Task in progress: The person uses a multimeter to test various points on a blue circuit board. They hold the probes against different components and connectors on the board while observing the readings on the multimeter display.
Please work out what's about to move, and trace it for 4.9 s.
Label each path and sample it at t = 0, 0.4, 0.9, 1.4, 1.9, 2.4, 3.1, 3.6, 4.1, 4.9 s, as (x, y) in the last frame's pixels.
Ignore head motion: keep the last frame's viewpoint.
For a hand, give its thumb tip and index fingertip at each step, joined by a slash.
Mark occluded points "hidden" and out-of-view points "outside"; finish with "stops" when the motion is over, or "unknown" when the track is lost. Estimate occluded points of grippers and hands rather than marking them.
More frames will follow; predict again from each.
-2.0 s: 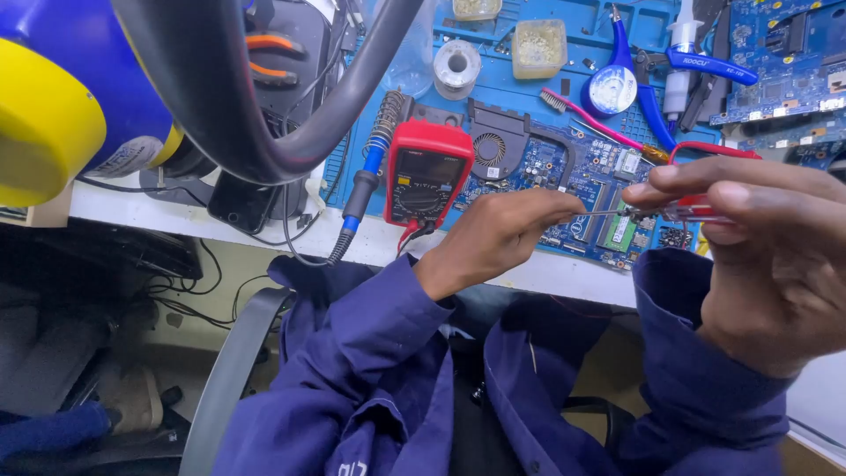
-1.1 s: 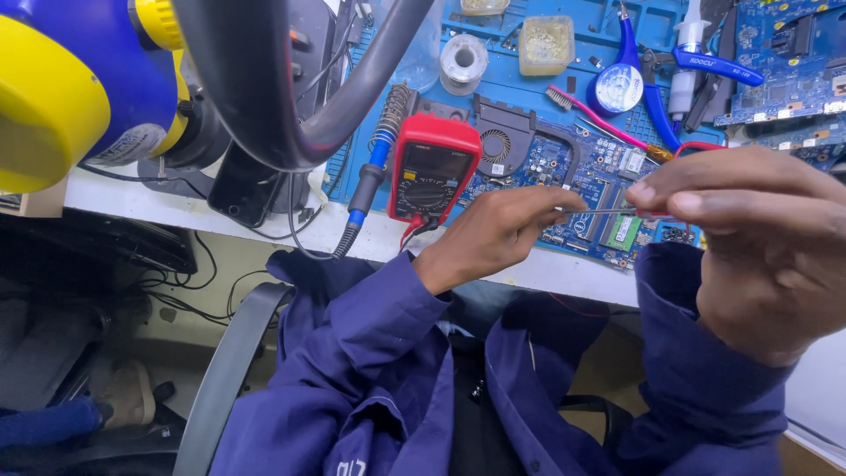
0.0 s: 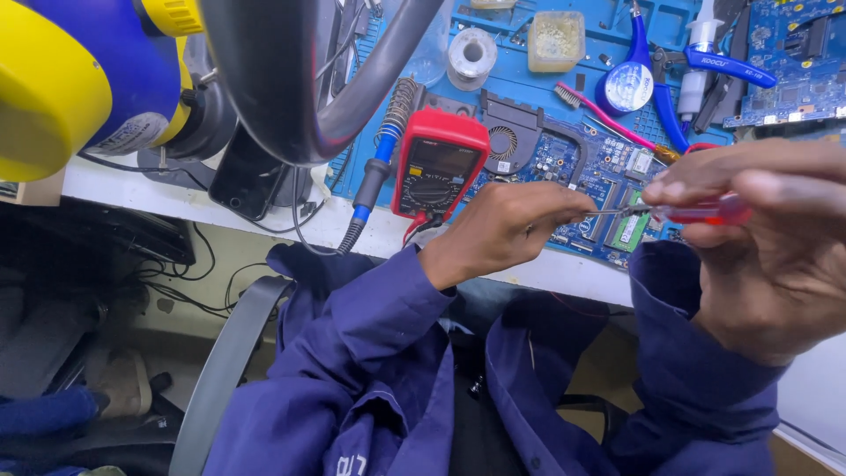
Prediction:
red-handled screwdriver: (661, 212) (657, 215) (671, 215) (644, 215) (659, 218) (664, 222) (658, 210) (658, 224) (672, 204) (728, 164)
left hand: (576, 217)/(591, 208) (586, 220)/(582, 208) (575, 217)/(594, 206) (567, 218)/(592, 208) (583, 224)/(583, 207) (570, 218)/(589, 212) (560, 212)/(594, 209) (566, 217)/(596, 215) (595, 226)/(602, 204) (598, 181)/(634, 171)
right hand: (704, 204)/(752, 181) (666, 209)/(732, 194) (714, 215)/(734, 187) (671, 261)/(657, 152) (652, 252)/(680, 190) (669, 259)/(702, 182) (719, 252)/(667, 186) (679, 314)/(708, 188) (712, 199)/(740, 182) (743, 151)/(832, 110)

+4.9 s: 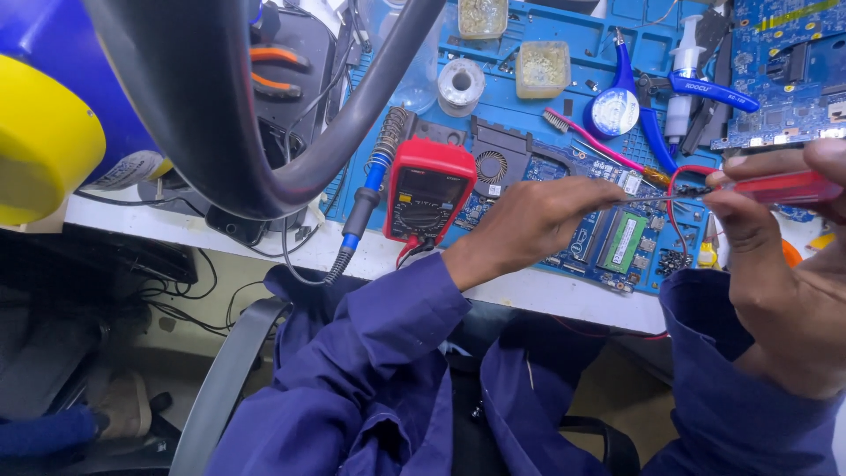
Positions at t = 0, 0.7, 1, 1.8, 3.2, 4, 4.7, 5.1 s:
red-handled screwdriver: (707, 193) (701, 199) (700, 197) (705, 198) (699, 187) (674, 179) (664, 184) (663, 166)
left hand: (587, 205)/(621, 195) (581, 208)/(620, 200) (581, 205)/(619, 196) (599, 209)/(629, 197) (529, 221)/(548, 175) (568, 199)/(590, 184) (579, 207)/(606, 182) (568, 197)/(602, 177)
right hand: (722, 180)/(801, 144) (717, 191)/(767, 184) (719, 186)/(792, 177) (752, 179)/(766, 163) (727, 178)/(779, 155) (724, 162)/(744, 144) (705, 172)/(734, 154) (711, 146)/(739, 122)

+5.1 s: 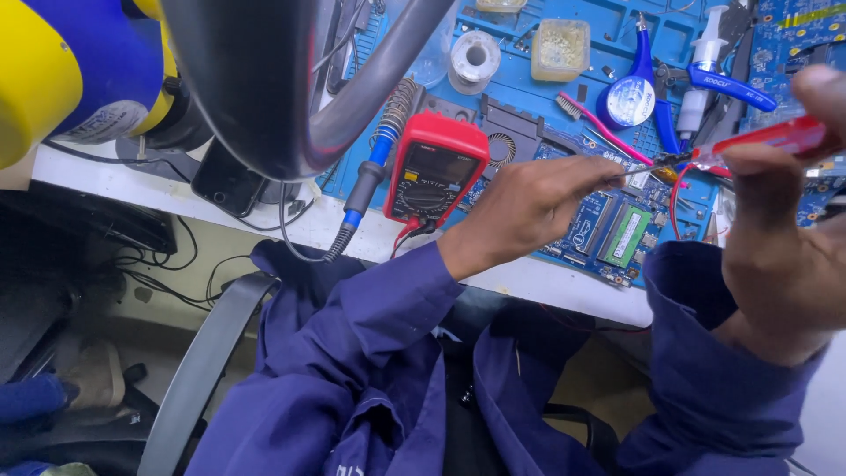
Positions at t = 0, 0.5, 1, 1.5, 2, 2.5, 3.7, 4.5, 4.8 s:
red-handled screwdriver: (694, 159) (680, 166) (697, 217) (700, 237) (697, 239) (702, 237) (713, 254) (777, 264) (812, 303)
left hand: (581, 187)/(619, 167) (596, 190)/(617, 168) (603, 233)/(625, 214) (595, 237)/(619, 224) (595, 238)/(620, 226) (652, 256)/(683, 207) (744, 297)/(761, 232) (628, 274)/(653, 204) (542, 254)/(552, 213)
right hand: (749, 140)/(781, 116) (787, 168)/(711, 139) (738, 227)/(764, 192) (728, 240)/(768, 202) (722, 242)/(774, 212) (790, 240)/(746, 199) unknown

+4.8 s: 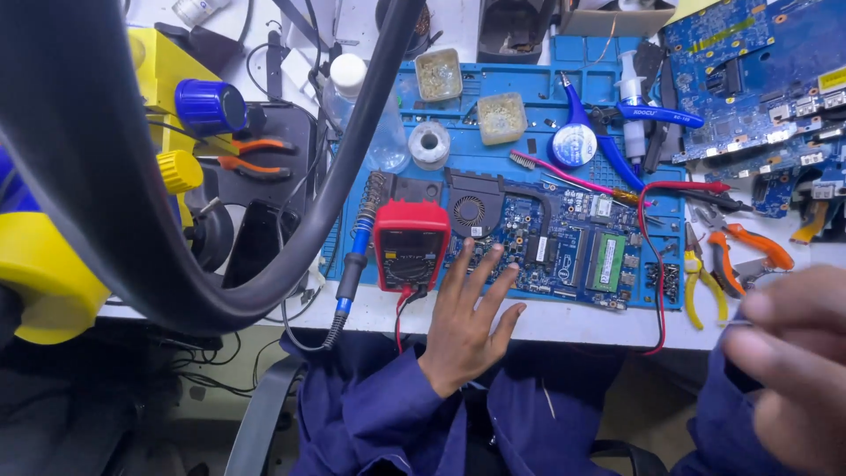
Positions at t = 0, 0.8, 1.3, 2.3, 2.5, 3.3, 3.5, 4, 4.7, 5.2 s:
red-handled screwdriver: (734, 324) (560, 209) (640, 218) (628, 185) (618, 191) (581, 200) (576, 200) (620, 247) (607, 247) (607, 242)
black cooling fan with heat pipe: (478, 202) (479, 201) (519, 176) (527, 171) (519, 185) (494, 199) stops
blue motherboard with green RAM stick: (549, 245) (549, 245) (554, 237) (556, 240) (553, 248) (526, 247) (520, 247) (523, 203) stops
left hand: (524, 304)/(518, 269) (515, 300)/(517, 287) (507, 303)/(511, 290) (533, 257)/(500, 226) (529, 270)/(493, 241) (512, 276)/(486, 237) (511, 277)/(486, 237) (510, 283)/(483, 243) (504, 272)/(490, 237) (504, 272)/(492, 237)
right hand: (746, 373)/(723, 320) (542, 198)/(538, 186) (593, 191)/(598, 176) (599, 170)/(597, 163) (590, 182)/(585, 174) (556, 192)/(554, 186) (552, 192)/(555, 180) (513, 245)/(514, 250) stops

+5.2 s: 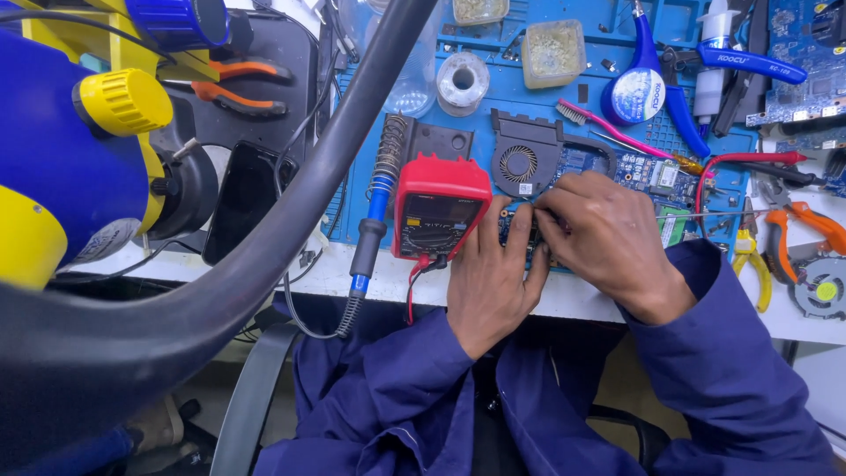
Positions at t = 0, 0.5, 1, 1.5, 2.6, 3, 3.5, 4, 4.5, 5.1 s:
red-handled screwdriver: (668, 216) (665, 211) (660, 212) (669, 215) outside outside (750, 146) (705, 405) (670, 226) (642, 184)
black cooling fan with heat pipe: (529, 153) (529, 153) (529, 153) (529, 153) outside outside stops
left hand: (538, 242)/(529, 202) (540, 241)/(529, 200) (539, 242)/(527, 201) (540, 243)/(528, 199) (576, 276)/(534, 194) (574, 278)/(538, 197) (571, 274)/(535, 196) (580, 333)/(593, 324) (587, 269)/(600, 234) (469, 285)/(416, 256)
right hand: (545, 210)/(545, 213) (545, 208)/(542, 211) (540, 210)/(538, 210) (550, 203)/(549, 207) (808, 20)/(814, 20) outside outside (844, 448)/(813, 390) (736, 261)/(716, 227) (723, 219)/(702, 189)

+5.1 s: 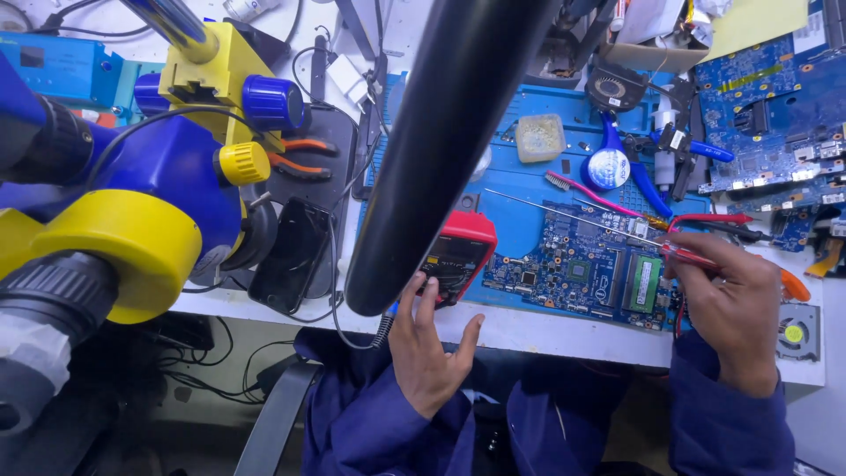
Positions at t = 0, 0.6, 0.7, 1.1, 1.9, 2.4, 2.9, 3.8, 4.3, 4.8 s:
red-handled screwdriver: (621, 233) (617, 252) (585, 261) (520, 260) (481, 256) (481, 247) stops
blue desoldering wick dispenser: (607, 167) (607, 167) (607, 167) (607, 167) (607, 167) (605, 164) (641, 242) (509, 396) (477, 350) (506, 360)
left hand: (480, 315)/(437, 285) (518, 340)/(507, 317) (529, 343)/(520, 318) (505, 332)/(495, 312) (480, 332)/(478, 317) (498, 346)/(499, 337) (496, 350)/(497, 343) (537, 351)/(543, 346) (530, 334)/(523, 307) (554, 348)/(558, 339)
right hand: (687, 258)/(667, 235) (657, 314)/(646, 282) (612, 321)/(624, 269) (519, 318)/(519, 279) (493, 329)/(492, 285) (587, 191)/(612, 154) (656, 242)/(642, 217) (558, 375)/(565, 331) (588, 334)/(580, 327) (560, 350)/(559, 346)

